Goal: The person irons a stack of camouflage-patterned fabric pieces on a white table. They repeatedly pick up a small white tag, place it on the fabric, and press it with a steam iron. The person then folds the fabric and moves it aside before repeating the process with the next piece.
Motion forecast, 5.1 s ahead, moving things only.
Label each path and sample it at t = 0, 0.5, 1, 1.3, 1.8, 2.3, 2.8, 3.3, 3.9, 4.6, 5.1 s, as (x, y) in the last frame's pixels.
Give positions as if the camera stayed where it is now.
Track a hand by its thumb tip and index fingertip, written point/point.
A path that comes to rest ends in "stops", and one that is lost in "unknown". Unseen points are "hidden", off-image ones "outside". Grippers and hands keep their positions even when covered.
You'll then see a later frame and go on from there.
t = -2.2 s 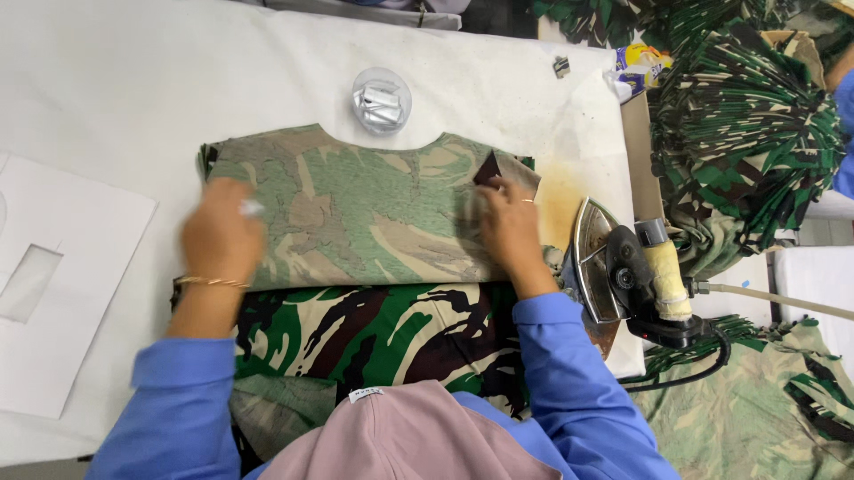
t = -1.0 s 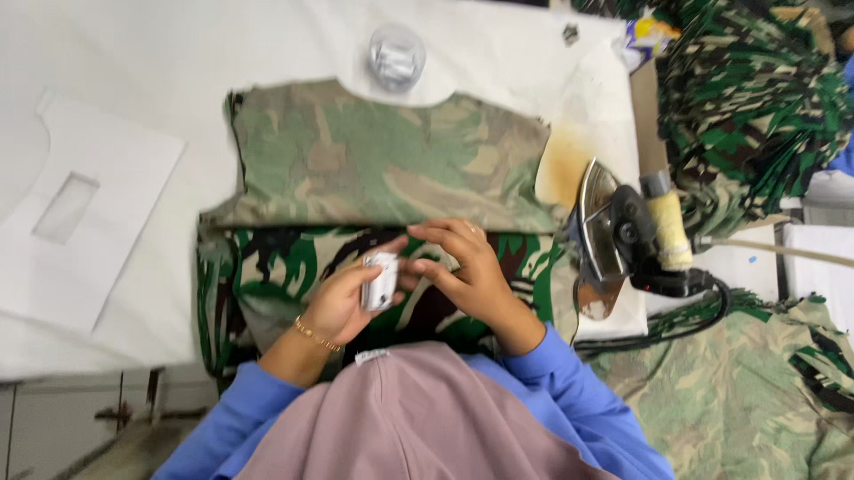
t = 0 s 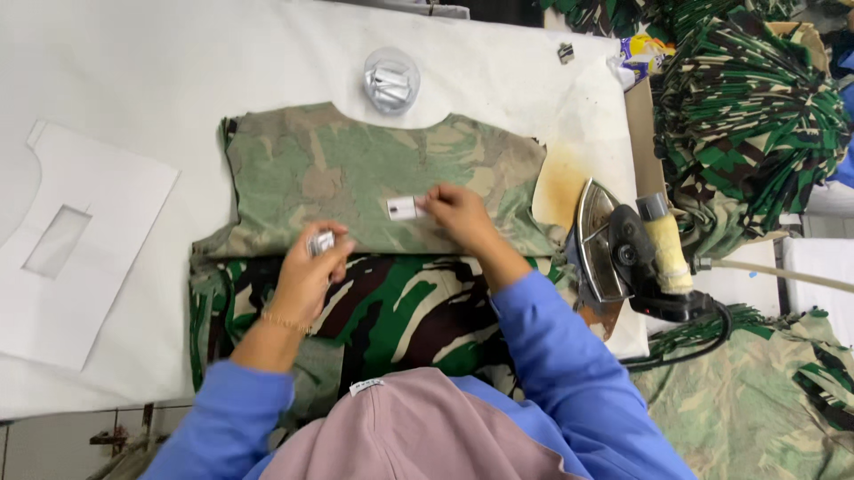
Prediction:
steam iron: (632, 253) (632, 253) (632, 253) (632, 253) (622, 243) (422, 161) (522, 188) (621, 252) (641, 246) stops
stack of small white tags: (320, 243) (371, 162) (372, 160) (371, 159) (240, 253) (244, 302) (238, 330) (282, 356) (163, 452) (213, 262) (233, 247)
small white tag: (406, 208) (393, 161) (397, 160) stops
camouflage fabric piece: (394, 313) (394, 313) (394, 313) (394, 313) (394, 313) (394, 313) (394, 313) (394, 313) (372, 334) (377, 256) (377, 265)
left hand: (353, 241)/(344, 230) (381, 169)/(377, 148) (382, 167)/(382, 146) (376, 166)/(373, 144) (262, 248)/(259, 236) (267, 292)/(266, 284) (263, 320)/(264, 308) (303, 351)/(304, 331) (193, 417)/(195, 424) (218, 237)/(216, 225) (258, 254)/(267, 242)
right hand: (424, 202)/(428, 207) (400, 167)/(404, 144) (404, 166)/(404, 145) (409, 169)/(412, 142) (625, 215)/(648, 213) (397, 132)/(424, 121) (508, 132)/(535, 146) (624, 212)/(648, 199) (409, 380)/(404, 349) (526, 252)/(502, 245) (489, 288)/(491, 279)

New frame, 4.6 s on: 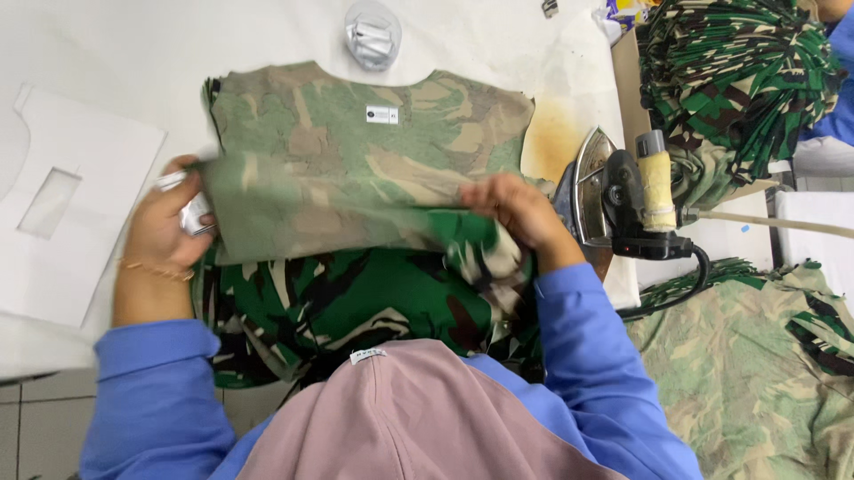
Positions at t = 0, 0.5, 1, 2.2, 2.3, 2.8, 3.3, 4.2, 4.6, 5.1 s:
stack of small white tags: (195, 213) (216, 204) (223, 197) (209, 86) (230, 100) (242, 128) (341, 113) (299, 236) (374, 290) (449, 315)
camouflage fabric piece: (360, 213) (362, 233) (377, 206) (373, 134) (374, 155) (372, 158) (374, 155) stops
left hand: (198, 188)/(195, 178) (241, 212)/(250, 200) (249, 210)/(260, 189) (237, 91)/(227, 63) (260, 105)/(243, 83) (258, 138)/(250, 107) (335, 118)/(336, 95) (316, 233)/(321, 210) (375, 273)/(398, 242) (449, 288)/(468, 264)
right hand: (503, 196)/(482, 193) (470, 237)/(472, 228) (504, 182)/(514, 147) (503, 114)/(499, 77) (487, 124)/(487, 88) (486, 142)/(491, 105) (435, 111)/(425, 86) (483, 169)/(495, 141) (384, 302)/(388, 267) (454, 320)/(464, 292)

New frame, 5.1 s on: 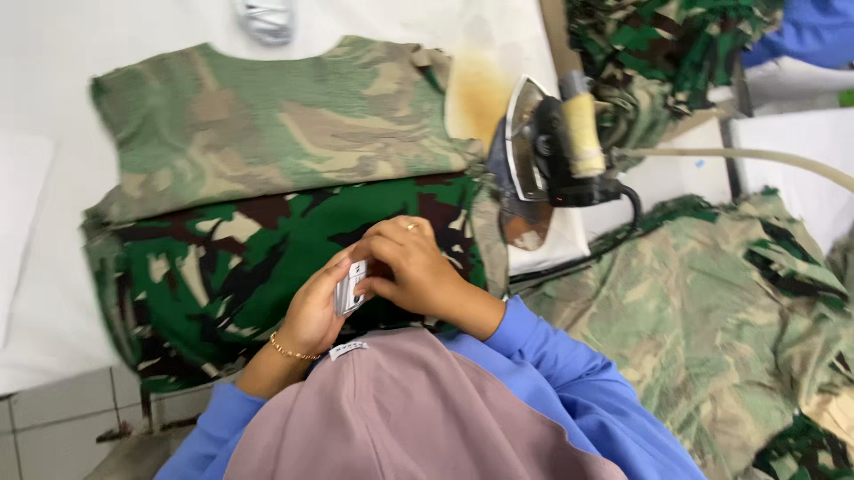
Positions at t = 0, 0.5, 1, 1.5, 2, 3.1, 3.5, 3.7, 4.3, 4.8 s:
steam iron: (555, 144) (555, 144) (555, 144) (555, 144) (555, 144) (555, 144) (555, 144) (555, 144) (543, 142) (289, 89)
stack of small white tags: (351, 287) (336, 289) (236, 248) (285, 258) (297, 265) (247, 96) (249, 98) (244, 95) (187, 225) (203, 237)
small white tag: hidden hidden hidden hidden (326, 236) (279, 90) stops
left hand: (345, 259)/(368, 231) (323, 251)/(353, 243) (224, 210)/(266, 198) (271, 216)/(306, 201) (283, 231)/(306, 225) (259, 99)/(251, 75) (259, 99)/(254, 76) (254, 100)/(246, 72) (196, 215)/(201, 203) (206, 224)/(214, 217)
right hand: (351, 291)/(357, 261) (338, 271)/(338, 259) (230, 269)/(227, 219) (281, 277)/(281, 227) (315, 244)/(311, 228) (283, 94)/(277, 68) (283, 94)/(278, 69) (303, 96)/(302, 74) (520, 104)/(547, 101) (228, 62)/(247, 36)

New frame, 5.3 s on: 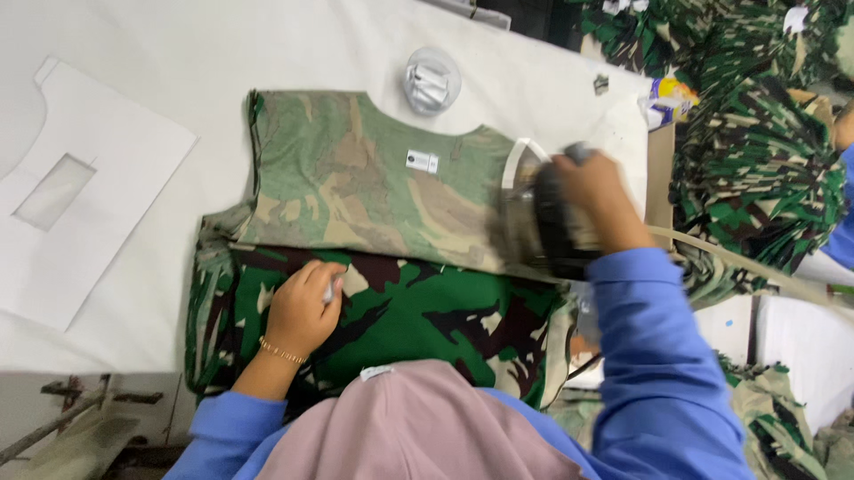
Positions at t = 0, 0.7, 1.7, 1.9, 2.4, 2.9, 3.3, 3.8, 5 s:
steam iron: (550, 216) (627, 280) stops
stack of small white tags: (331, 287) (312, 351) (286, 404) (340, 390) (261, 436) (463, 414) (478, 429) (330, 363) (257, 116)
camouflage fabric piece: (394, 313) (380, 318) (388, 330) (394, 325) (399, 344) (397, 347) (397, 350) (419, 343) (407, 169)
left hand: (337, 280)/(341, 271) (323, 343)/(315, 331) (314, 387)/(301, 388) (347, 384)/(348, 371) (288, 438)/(288, 424) (478, 415)/(481, 406) (494, 417)/(492, 415) (323, 365)/(334, 360) (268, 129)/(282, 88)
right hand: (550, 159)/(576, 161) (450, 341)/(441, 325) (465, 318)/(480, 308) (449, 353)/(460, 337) (503, 432)/(502, 433) (503, 402)/(506, 408) (501, 400)/(502, 405) (546, 400)/(543, 386) (544, 211)/(551, 162)

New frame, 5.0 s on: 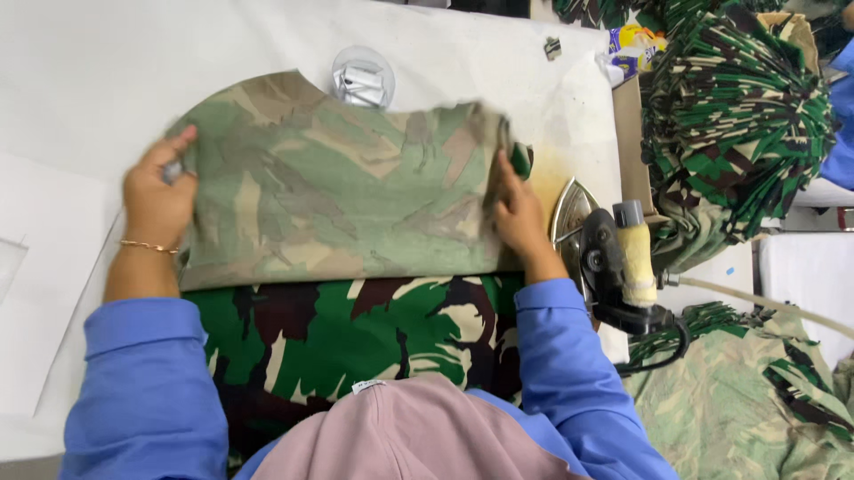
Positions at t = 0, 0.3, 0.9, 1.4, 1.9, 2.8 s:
stack of small white tags: (172, 169) (194, 187) (323, 173) hidden hidden (370, 376)
camouflage fabric piece: (350, 191) (349, 201) (360, 199) (354, 206) (372, 219) (360, 233)
left hand: (188, 180)/(193, 135) (208, 198)/(211, 150) (312, 179)/(317, 153) (301, 243)/(298, 224) (279, 263)/(253, 207) (370, 356)/(392, 316)
right hand: (503, 207)/(500, 155) (486, 208)/(483, 164) (429, 173)/(429, 145) (387, 232)/(385, 225) (505, 206)/(523, 168) (385, 415)/(385, 373)

